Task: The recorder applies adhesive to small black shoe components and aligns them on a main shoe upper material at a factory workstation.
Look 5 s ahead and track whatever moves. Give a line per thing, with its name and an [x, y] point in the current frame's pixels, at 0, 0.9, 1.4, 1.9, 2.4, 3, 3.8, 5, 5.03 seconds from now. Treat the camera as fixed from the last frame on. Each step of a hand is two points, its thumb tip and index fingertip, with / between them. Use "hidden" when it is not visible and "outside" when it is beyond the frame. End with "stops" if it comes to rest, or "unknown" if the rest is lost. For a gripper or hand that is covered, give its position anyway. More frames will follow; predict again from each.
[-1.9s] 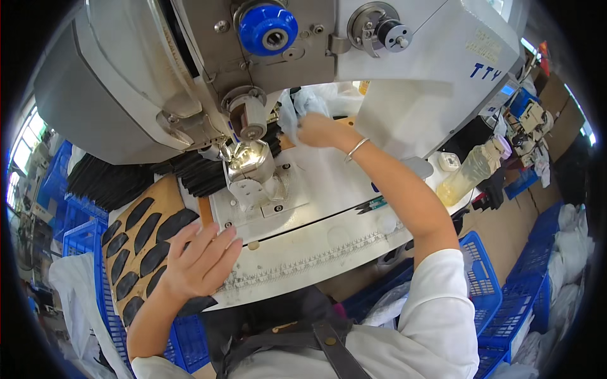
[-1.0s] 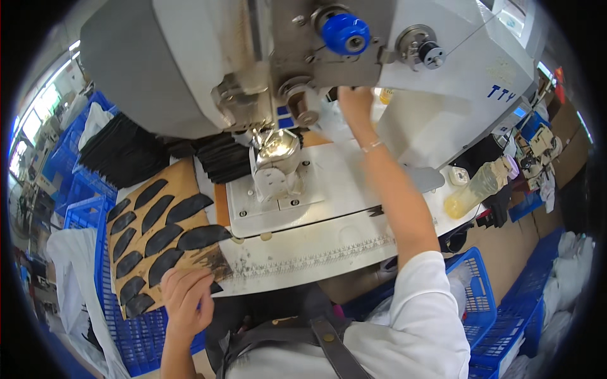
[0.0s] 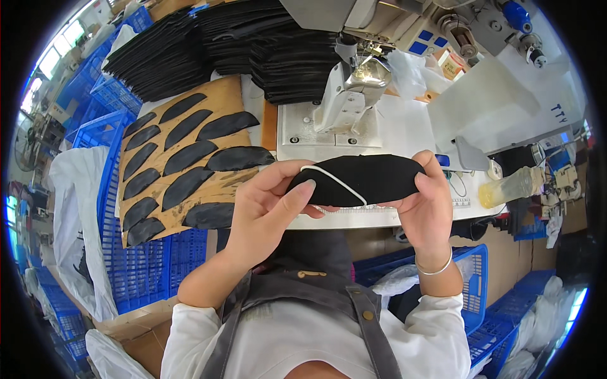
bundle of black shoe pieces: [356, 180] [400, 207] [333, 180] [316, 186] [307, 201] [321, 200] [273, 199] [317, 216] [318, 215]
white rubber band: [337, 181] [328, 165] [326, 168] [325, 172] [323, 176] [323, 176] [323, 176] [342, 188] [339, 194]
small stack of black shoe pieces: hidden hidden hidden hidden hidden hidden [358, 165] [347, 155] [347, 155]
left hand: [306, 187]/[318, 165] [326, 158]/[341, 142] [325, 179]/[345, 158] [308, 196]/[333, 162] [302, 213]/[329, 184] [299, 199]/[334, 168] [276, 196]/[284, 187] [315, 210]/[320, 223] [316, 215]/[318, 226]
right hand: [421, 176]/[411, 162] [414, 205]/[411, 203] [371, 220]/[386, 184] [335, 228]/[358, 190] [336, 236]/[340, 221] [343, 231]/[342, 226] [366, 181]/[369, 165] [334, 214]/[327, 176] [335, 225]/[321, 179]

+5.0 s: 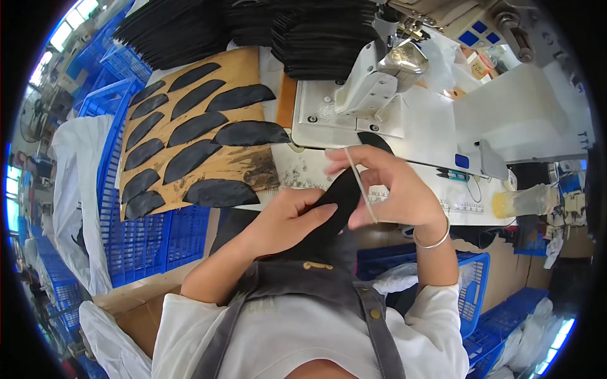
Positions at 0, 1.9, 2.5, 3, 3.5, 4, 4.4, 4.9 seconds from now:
bundle of black shoe pieces: [334, 204] [419, 66] hidden hidden hidden hidden hidden hidden
small stack of black shoe pieces: [377, 144] [377, 144] [363, 203] [245, 199] [159, 194] [238, 191] [231, 143] [256, 170]
black crescent shoe piece: [221, 192] [221, 192] [221, 192] [221, 192] [212, 149] [240, 58] [237, 68] [238, 67]
left hand: [332, 203]/[331, 215] [363, 200]/[375, 173] [358, 215]/[359, 191] [284, 252]/[291, 239] [190, 220]/[181, 209] [249, 194]/[252, 170] [237, 177]/[235, 147] [245, 196]/[245, 163]
right hand: [352, 217]/[342, 165] [448, 43]/[447, 45] [365, 198]/[364, 182] [259, 194]/[264, 177] [246, 151]/[246, 136] [254, 53]/[247, 46] [252, 55]/[248, 51] [476, 201]/[477, 187]

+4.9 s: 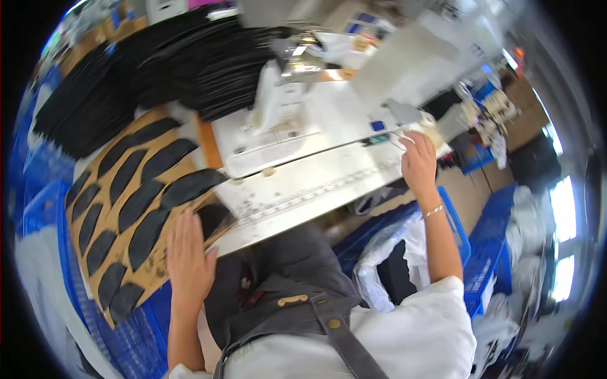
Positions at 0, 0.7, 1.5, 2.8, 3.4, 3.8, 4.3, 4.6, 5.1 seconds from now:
small stack of black shoe pieces: [211, 219] [201, 226] [201, 226] [203, 225] [207, 216] [189, 238] stops
clear plastic glue bottle: [452, 124] [453, 131] [456, 161] [405, 178] [389, 178] [301, 186] [163, 206] [151, 208] [126, 246]
left hand: [211, 249]/[197, 217] [191, 267]/[175, 250] [179, 263]/[177, 247] [219, 205]/[221, 192] [206, 219]/[195, 200] [186, 276]/[178, 263] [188, 274]/[185, 264] stops
right hand: [407, 150]/[402, 139] [465, 126]/[462, 119] [464, 172]/[454, 133] [417, 196]/[395, 147] [415, 193]/[380, 141] [349, 187]/[304, 139] [185, 198]/[191, 143] [177, 239]/[189, 121] [170, 249]/[157, 197]

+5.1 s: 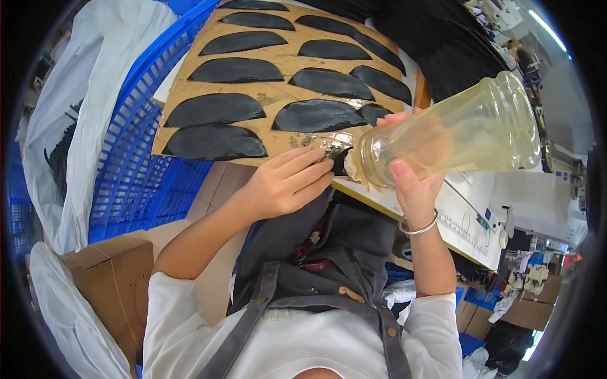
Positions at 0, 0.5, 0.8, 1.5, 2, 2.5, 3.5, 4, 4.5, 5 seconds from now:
clear plastic glue bottle: [448, 135] [424, 148] [427, 154] [478, 151] [422, 143] [460, 138] [477, 150] [468, 140] [474, 148] [439, 113]
right hand: [387, 162]/[408, 113] [352, 176]/[374, 126] [355, 175]/[377, 128] [429, 157]/[459, 138] [351, 174]/[377, 120] [403, 150]/[426, 126] [423, 155]/[445, 131] [414, 153]/[435, 134] [427, 161]/[448, 145] [373, 148]/[401, 113]

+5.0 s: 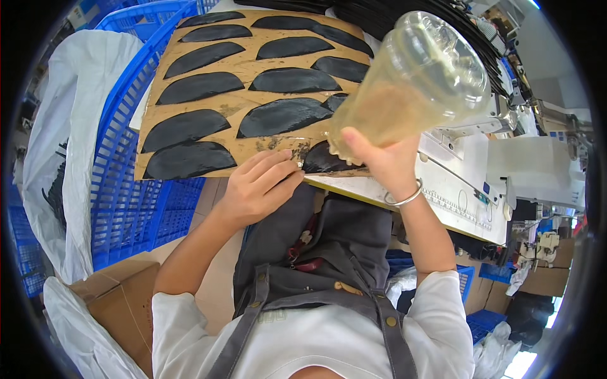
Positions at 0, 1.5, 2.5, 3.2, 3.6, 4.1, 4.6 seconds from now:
black crescent shoe piece: hidden [373, 157] [342, 153] [337, 153] [345, 154] [209, 72] [154, 91]
clear plastic glue bottle: [406, 90] [467, 198] [445, 175] [445, 175] [443, 171] [432, 157] [433, 155]
left hand: [290, 178]/[298, 175] [370, 175]/[380, 150] [371, 170]/[379, 158] [373, 163]/[377, 156] [377, 165]/[378, 154] [169, 25]/[166, 27] [135, 64]/[132, 57]
right hand: [341, 139]/[366, 97] [476, 207]/[460, 171] [457, 186]/[434, 154] [457, 187]/[432, 152] [458, 184]/[431, 146] [445, 170]/[417, 134] [445, 166]/[419, 133]

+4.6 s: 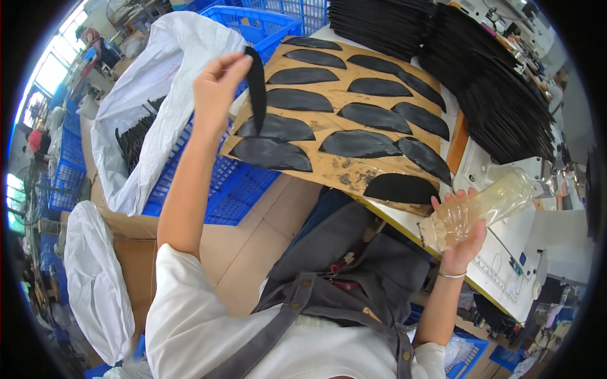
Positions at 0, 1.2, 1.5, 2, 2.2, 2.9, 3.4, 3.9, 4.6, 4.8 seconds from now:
black crescent shoe piece: [256, 90] [293, 115] stops
clear plastic glue bottle: [477, 209] [482, 215] [480, 183] [443, 165] [445, 172] [475, 186] [507, 187] [455, 144] [508, 193] [488, 193]
left hand: [247, 63]/[244, 56] [311, 114]/[319, 103] [347, 202]/[363, 193] [349, 201]/[358, 195] [349, 202]/[357, 196] [346, 203]/[355, 197] [345, 202]/[355, 195] [345, 203]/[356, 196] [345, 200]/[355, 196] [344, 197]/[354, 195]
right hand: [485, 221]/[470, 187] [485, 227]/[474, 192] [434, 199]/[462, 151] [373, 193]/[397, 151] [379, 190]/[404, 150] [414, 196]/[440, 162] [462, 191]/[483, 177] [388, 177]/[410, 148] [460, 198]/[483, 176] [433, 201]/[459, 170]

